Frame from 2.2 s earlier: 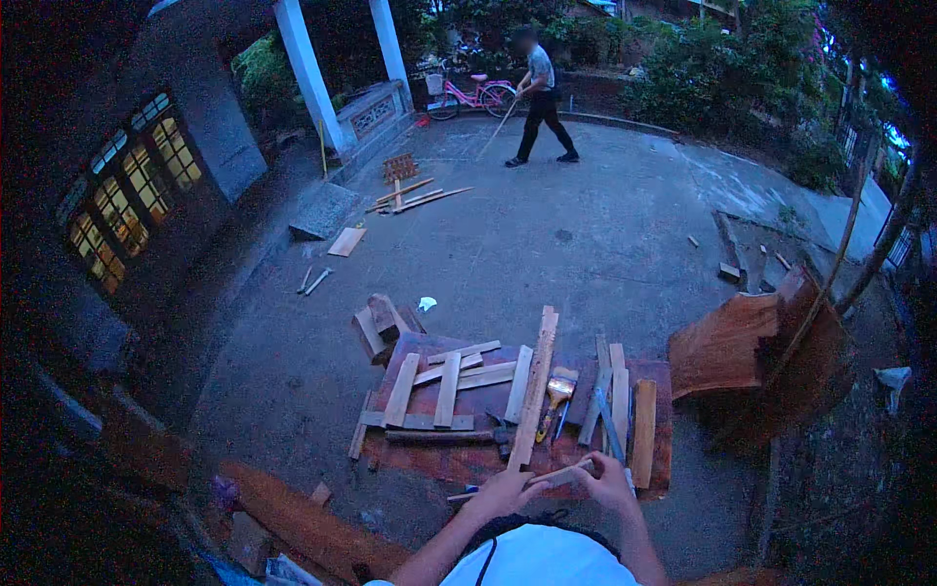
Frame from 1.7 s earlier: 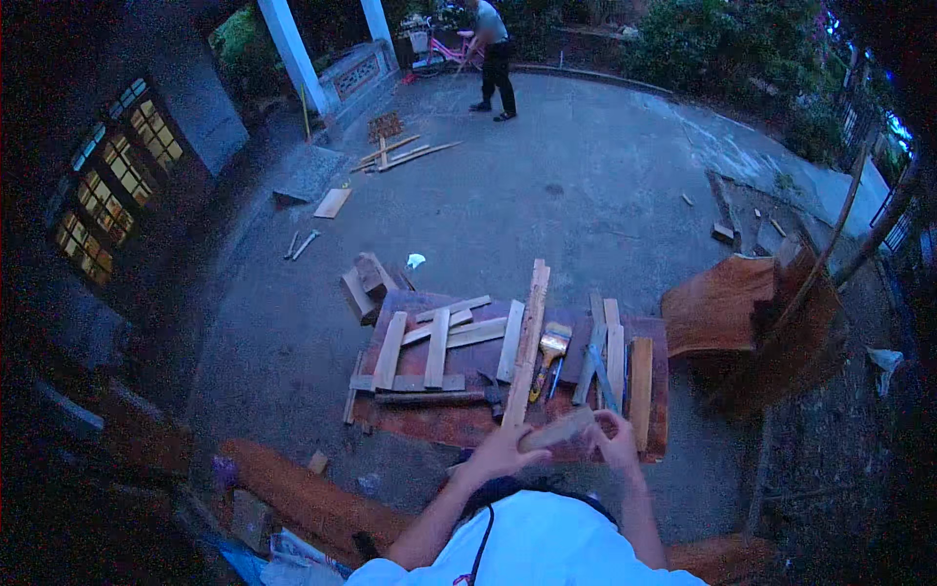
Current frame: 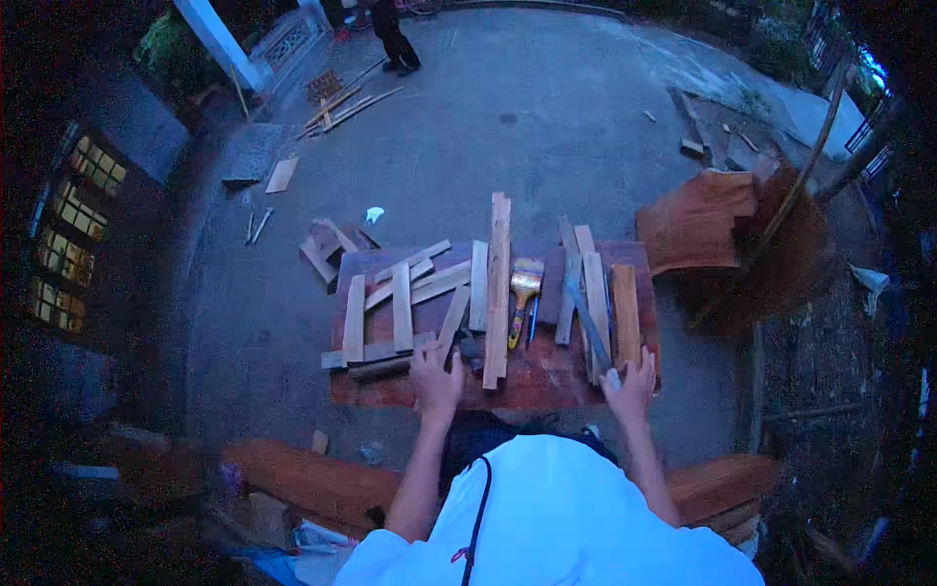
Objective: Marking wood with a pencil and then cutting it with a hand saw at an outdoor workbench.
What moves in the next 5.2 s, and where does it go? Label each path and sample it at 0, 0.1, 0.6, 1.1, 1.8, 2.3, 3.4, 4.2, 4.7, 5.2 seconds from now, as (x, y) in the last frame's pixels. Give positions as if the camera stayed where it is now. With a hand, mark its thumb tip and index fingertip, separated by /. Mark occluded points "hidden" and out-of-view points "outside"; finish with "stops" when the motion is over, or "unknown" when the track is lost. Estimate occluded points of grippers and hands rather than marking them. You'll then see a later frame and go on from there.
thin wooden slat: (445, 340) (444, 343) (450, 320) (502, 354) (525, 381) (527, 384) (528, 381) (535, 379) (524, 392) (524, 397)
hand saw: (596, 341) (596, 341) (592, 346) (616, 341) (587, 375) (579, 391) (583, 375) (584, 386) (580, 387) (586, 400)
left hand: (461, 357)/(445, 345) (446, 365)/(426, 357) (457, 335)/(439, 325) (511, 359)/(505, 358) (543, 376)/(546, 368) (556, 374)/(549, 368) (552, 371)/(545, 370) (559, 370)/(549, 371) (557, 381)/(556, 374) (557, 384)/(558, 377)
right hand: (604, 378)/(626, 364) (606, 383)/(629, 368) (609, 383)/(625, 379) (624, 378)/(633, 378) (589, 392)/(592, 381) (597, 409)/(596, 399) (596, 413)/(599, 410) (591, 417)/(593, 414) (594, 423)/(599, 424) (594, 429)/(599, 429)

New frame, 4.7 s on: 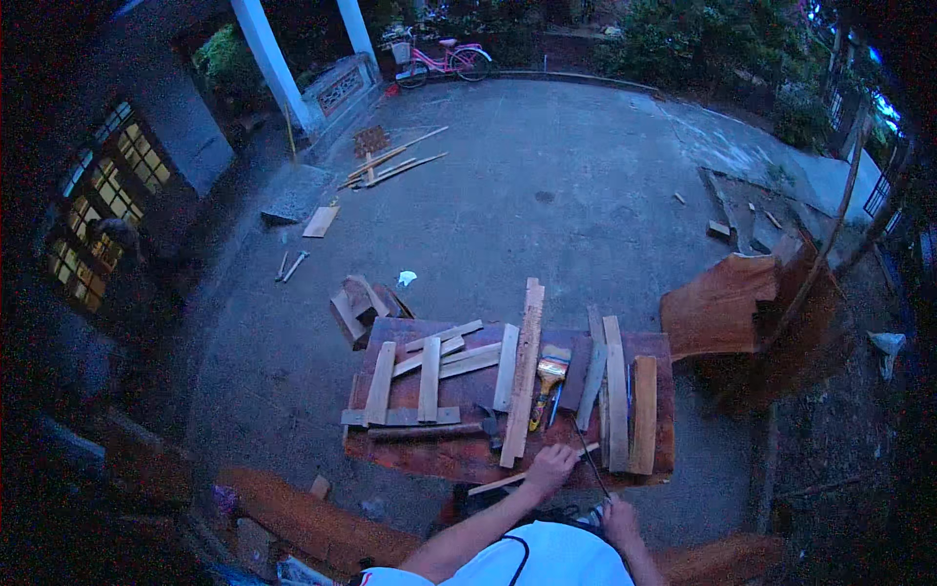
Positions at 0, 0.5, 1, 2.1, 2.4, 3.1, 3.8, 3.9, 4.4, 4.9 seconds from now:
hand saw: (596, 472) (597, 485) (597, 488) (597, 495) (589, 496) (590, 501) (592, 498) (591, 497) (589, 491) (595, 500)
right hand: (604, 504)/(608, 505) (603, 509)/(608, 509) (602, 513)/(606, 512) (600, 526)/(602, 524) (594, 522)/(598, 521) (586, 518)/(590, 515) (594, 523)/(596, 523) (595, 520)/(595, 521) (591, 515)/(595, 513) (603, 533)/(606, 532)

